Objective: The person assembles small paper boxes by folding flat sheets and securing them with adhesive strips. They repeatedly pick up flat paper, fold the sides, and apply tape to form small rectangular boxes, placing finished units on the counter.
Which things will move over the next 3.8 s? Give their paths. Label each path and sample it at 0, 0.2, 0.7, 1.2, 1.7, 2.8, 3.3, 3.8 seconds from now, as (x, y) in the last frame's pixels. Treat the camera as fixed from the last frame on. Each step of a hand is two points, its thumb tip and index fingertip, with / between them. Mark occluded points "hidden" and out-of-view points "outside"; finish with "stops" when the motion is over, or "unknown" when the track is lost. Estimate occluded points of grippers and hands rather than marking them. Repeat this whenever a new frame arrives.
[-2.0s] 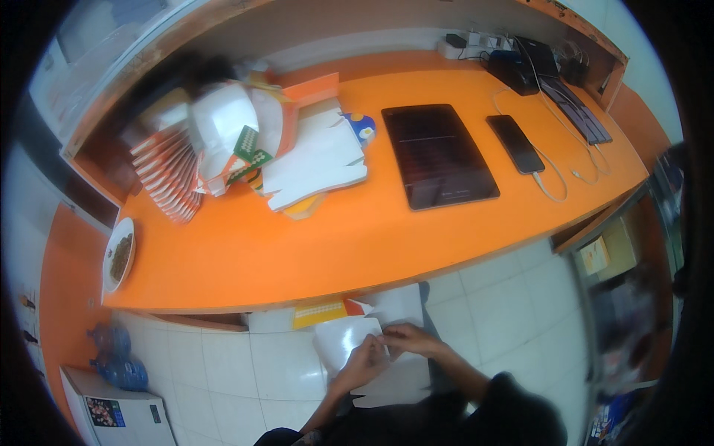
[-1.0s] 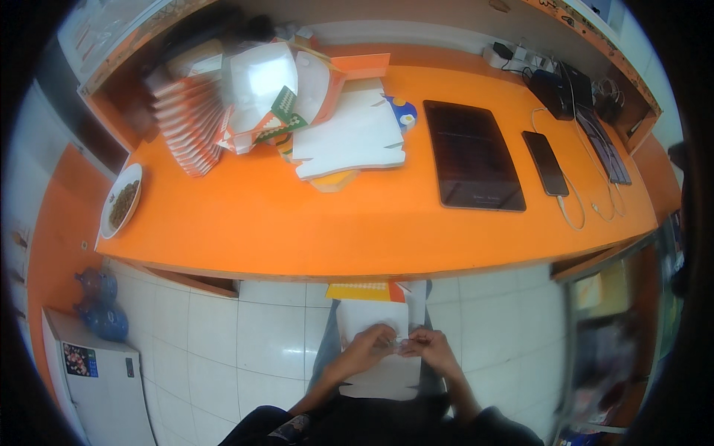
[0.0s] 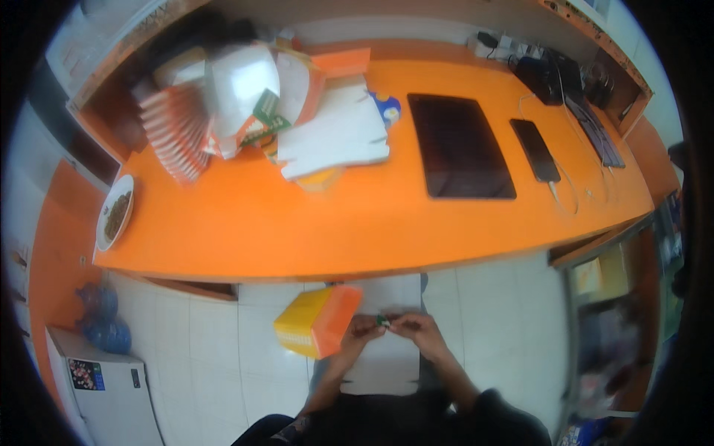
yellow, orange and green paper box: (324, 318) (311, 318) (323, 317) (325, 312) (320, 308) (335, 313) (345, 314) (340, 310)
left hand: (383, 332)/(379, 325) (376, 327)/(372, 318) (370, 325)/(369, 318) (355, 309)/(361, 307) (349, 302)/(345, 295) (375, 330)/(364, 306) (365, 320)/(360, 303) (365, 317)/(356, 300)
right hand: (392, 329)/(389, 327) (388, 325)/(385, 323) (376, 325)/(384, 305) (375, 325)/(371, 299) (380, 322)/(376, 299) (372, 308)/(369, 297) (378, 315)/(376, 306) (374, 311)/(372, 304)

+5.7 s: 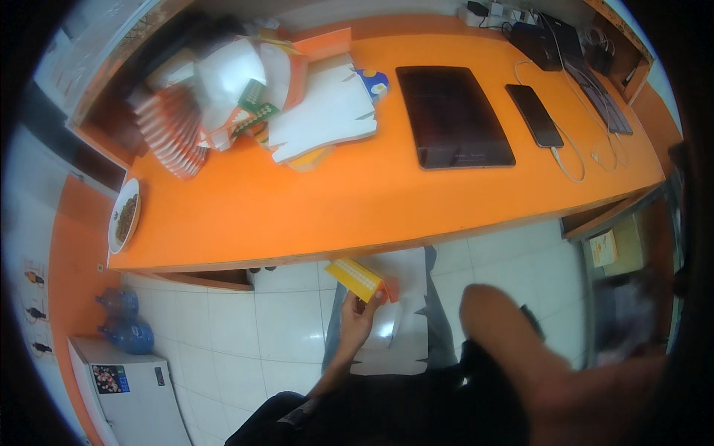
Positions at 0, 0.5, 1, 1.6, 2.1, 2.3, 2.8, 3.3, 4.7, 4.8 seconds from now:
yellow, orange and green paper box: (368, 290) (365, 289) (367, 289) (366, 284) (358, 298) (357, 294) (360, 294) (359, 298) (372, 342) (347, 350)
left hand: (380, 293)/(374, 278) (380, 290)/(375, 279) (380, 287)/(375, 277) (386, 287)/(376, 274) (370, 291)/(363, 282) (372, 289)/(363, 280) (374, 297)/(366, 289) (374, 298)/(369, 294) (340, 318)/(323, 286) (327, 327)/(304, 294)

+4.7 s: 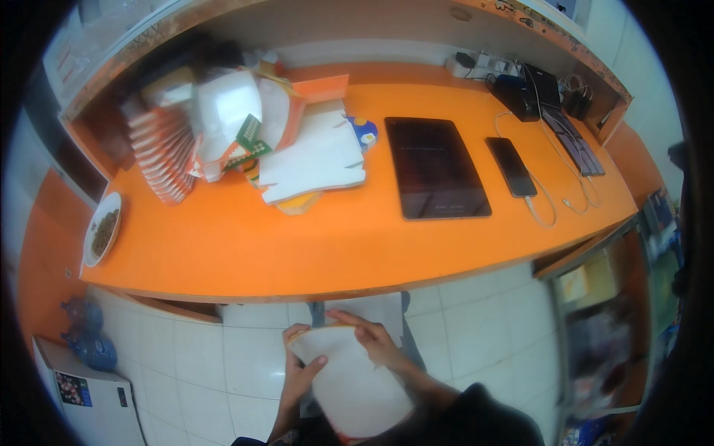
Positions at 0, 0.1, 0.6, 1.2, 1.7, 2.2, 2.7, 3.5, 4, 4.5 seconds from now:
yellow, orange and green paper box: (353, 379) (329, 386) (318, 344) (319, 263) (318, 244) (323, 260) (280, 247) (217, 94) (229, 117) (229, 117)
yellow, orange and green paper box: (377, 312) (377, 312) (377, 312) (377, 312) (377, 312) (377, 312) (377, 312) (377, 312) (377, 312) (363, 348)
left hand: (319, 356)/(301, 325) (306, 364)/(283, 332) (279, 336)/(204, 301) (317, 323)/(301, 307) (324, 335)/(295, 291) (306, 336)/(298, 323) (300, 357)/(274, 354) (196, 159)/(182, 137) (254, 194)/(218, 159) (257, 273)/(237, 262)
right hand: (354, 329)/(334, 312) (349, 348)/(324, 318) (359, 358)/(359, 314) (356, 344)/(359, 303) (353, 333)/(356, 280) (353, 343)/(344, 324) (341, 361)/(328, 334) (369, 325)/(375, 269) (393, 316)/(394, 294) (380, 332)/(400, 305)

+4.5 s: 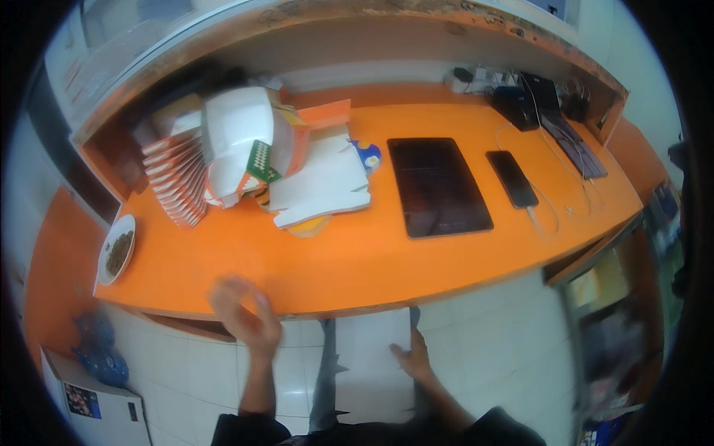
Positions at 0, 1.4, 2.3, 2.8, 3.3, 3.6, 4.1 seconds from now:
left hand: (270, 293)/(252, 283) (334, 329)/(334, 318) (341, 322)/(339, 311) (355, 339)/(349, 342) (368, 336)/(365, 326) (365, 340)/(363, 332) (373, 353)/(369, 342)
right hand: (391, 347)/(411, 320) (344, 317)/(345, 306) (356, 315)/(359, 307) (381, 334)/(383, 326) (376, 338)/(377, 334) (375, 343)/(374, 338) (377, 340)/(380, 335)

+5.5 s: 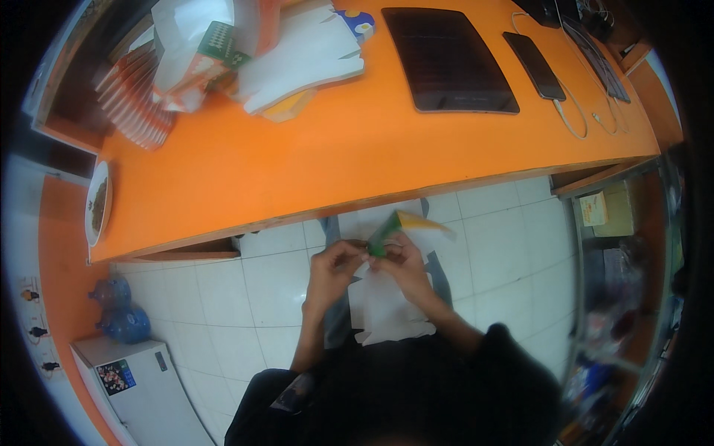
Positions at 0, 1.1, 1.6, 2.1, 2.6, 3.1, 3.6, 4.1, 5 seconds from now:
yellow, orange and green paper box: (396, 256) (405, 243) (410, 232) (407, 237) (380, 254) (381, 253) (402, 279) (411, 280) (407, 236)
left hand: (362, 253)/(361, 251) (364, 254)/(361, 252) (376, 272)/(373, 240) (362, 267)/(358, 246) (338, 256)/(339, 250) (340, 276)/(337, 273) (347, 284)/(345, 281) (356, 282)/(356, 277) (366, 261)/(361, 258)
right hand: (371, 261)/(373, 241) (372, 262)/(376, 246) (379, 250)/(384, 237) (385, 233)/(385, 223) (345, 299)/(345, 275) (352, 279)/(355, 278) (368, 281)/(363, 280) (377, 284)/(371, 277) (369, 254)/(370, 243)

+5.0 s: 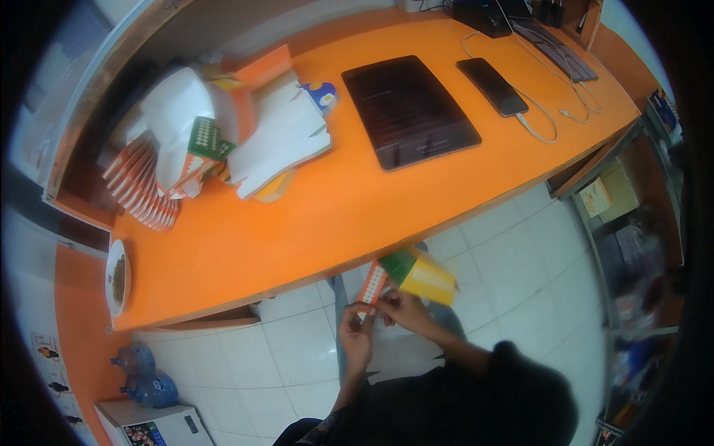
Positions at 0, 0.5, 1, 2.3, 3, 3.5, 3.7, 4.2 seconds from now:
yellow, orange and green paper box: (408, 281) (402, 288) (402, 296) (332, 320) (326, 303) stops
left hand: (373, 311)/(368, 308) (370, 308)/(366, 306) (420, 333)/(410, 316) (364, 306)/(367, 304) (375, 311)/(376, 306) (378, 311)/(378, 305) (376, 313)/(377, 307) (380, 315)/(381, 311)
right hand: (376, 304)/(375, 293) (423, 317)/(431, 305) (434, 316)/(436, 312) (382, 309)/(381, 304) (386, 312)/(381, 307) (389, 310)/(387, 308) (388, 311)/(386, 310) (386, 316)/(388, 314)

